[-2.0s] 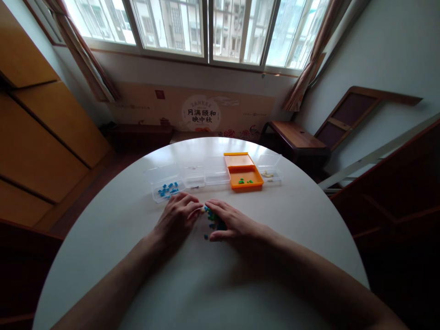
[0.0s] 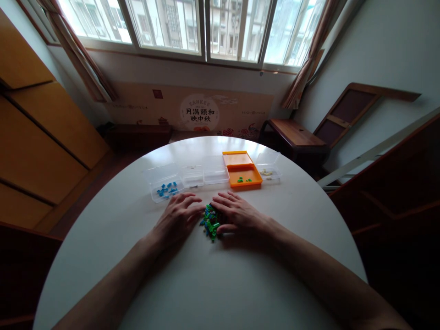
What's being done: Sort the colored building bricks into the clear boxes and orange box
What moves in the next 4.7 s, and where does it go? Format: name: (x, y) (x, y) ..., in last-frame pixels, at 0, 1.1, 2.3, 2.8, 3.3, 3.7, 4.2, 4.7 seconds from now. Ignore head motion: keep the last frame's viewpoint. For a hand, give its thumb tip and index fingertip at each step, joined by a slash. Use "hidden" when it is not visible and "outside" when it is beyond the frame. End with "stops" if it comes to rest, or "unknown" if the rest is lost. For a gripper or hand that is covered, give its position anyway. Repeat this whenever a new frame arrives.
left hand: (200, 213)/(206, 210) (206, 212)/(210, 212) (165, 185)/(163, 186) (196, 223)/(198, 223) (198, 215)/(198, 219) (205, 213)/(205, 216) (201, 207)/(200, 209) (166, 186)/(164, 187)
right hand: (216, 235)/(210, 205) (210, 212)/(210, 214) (212, 213)/(211, 211) (213, 213)/(211, 212) (210, 216)/(209, 216) (208, 217)/(208, 217) (210, 215)/(209, 213) (218, 218)/(213, 220)

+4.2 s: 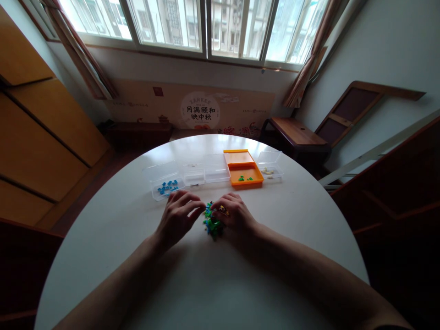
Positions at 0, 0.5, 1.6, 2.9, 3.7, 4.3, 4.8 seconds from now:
left hand: (203, 206)/(203, 208) (168, 183)/(165, 184) (202, 208)/(201, 205) (173, 186)/(171, 182) (183, 192)/(183, 188) (205, 212)/(207, 211) (204, 208)/(206, 209)
right hand: (212, 213)/(212, 212) (220, 217)/(215, 218) (214, 208)/(213, 210) (226, 208)/(221, 211) (217, 221)/(214, 220) (213, 208)/(212, 210) (214, 207)/(212, 207)

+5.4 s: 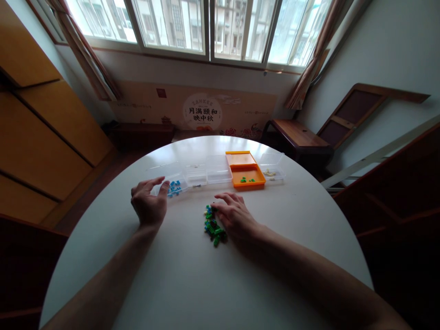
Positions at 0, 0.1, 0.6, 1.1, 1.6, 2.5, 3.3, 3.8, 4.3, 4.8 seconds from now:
left hand: (167, 181)/(163, 179) (170, 182)/(167, 180) (189, 194)/(190, 192) (191, 195)/(192, 194) (205, 211)/(207, 210) (168, 182)/(167, 183) (192, 199)/(194, 198) (201, 210)/(204, 211) (199, 210)/(200, 212) (204, 209)/(205, 211)
right hand: (219, 214)/(210, 208) (219, 213)/(211, 209) (218, 211)/(212, 210) (215, 213)/(213, 213) (211, 206)/(211, 207) (207, 233)/(205, 207) (205, 250)/(203, 201) (213, 215)/(210, 210) (210, 216)/(208, 213) (209, 211)/(208, 214)

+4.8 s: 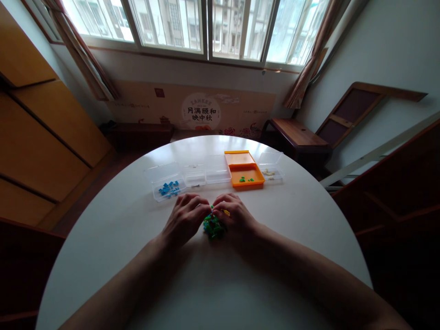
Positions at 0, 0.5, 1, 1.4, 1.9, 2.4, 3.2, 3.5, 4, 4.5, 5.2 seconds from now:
left hand: (208, 211)/(210, 213) (209, 212)/(211, 212) (173, 185)/(169, 187) (197, 202)/(197, 202) (200, 208)/(201, 212) (202, 210)/(203, 213) (204, 212)/(205, 214) (205, 212)/(204, 213) (204, 211)/(205, 213) (211, 215)/(211, 215) (206, 208)/(207, 207)

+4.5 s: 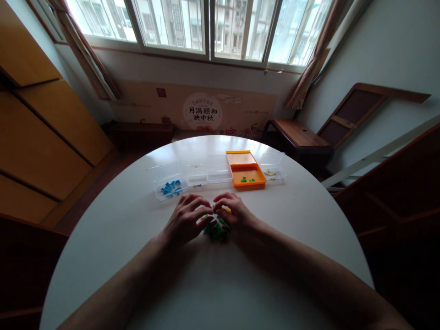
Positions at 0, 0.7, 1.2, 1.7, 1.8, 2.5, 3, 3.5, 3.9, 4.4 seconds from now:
left hand: (212, 215)/(212, 215) (207, 208)/(208, 207) (169, 183)/(169, 181) (185, 191)/(186, 188) (189, 193)/(190, 191) (212, 212)/(212, 211) (206, 205)/(208, 206) (174, 185)/(171, 185) (196, 201)/(195, 200) (203, 224)/(201, 225)
right hand: (216, 212)/(214, 213) (218, 211)/(213, 209) (228, 213)/(221, 213) (223, 218)/(220, 218) (222, 217)/(219, 219) (216, 210)/(216, 210) (221, 211)/(218, 205) (213, 258)/(206, 209) (229, 257)/(214, 203) (213, 254)/(206, 205)

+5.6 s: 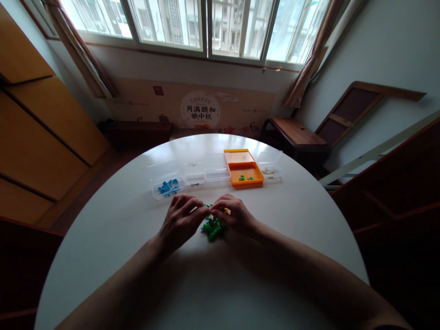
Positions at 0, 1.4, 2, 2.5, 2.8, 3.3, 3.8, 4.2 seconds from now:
left hand: (207, 212)/(209, 213) (165, 180)/(160, 182) (182, 189)/(178, 190) (184, 190)/(180, 191) (185, 191)/(182, 192) (187, 193)/(184, 193) (194, 198)/(189, 196) (204, 208)/(203, 206)
right hand: (212, 213)/(211, 215) (217, 211)/(217, 212) (216, 221)/(210, 222) (217, 217)/(211, 219) (217, 217)/(211, 218) (217, 220)/(211, 220) (216, 220)/(211, 220) (212, 211)/(212, 211)

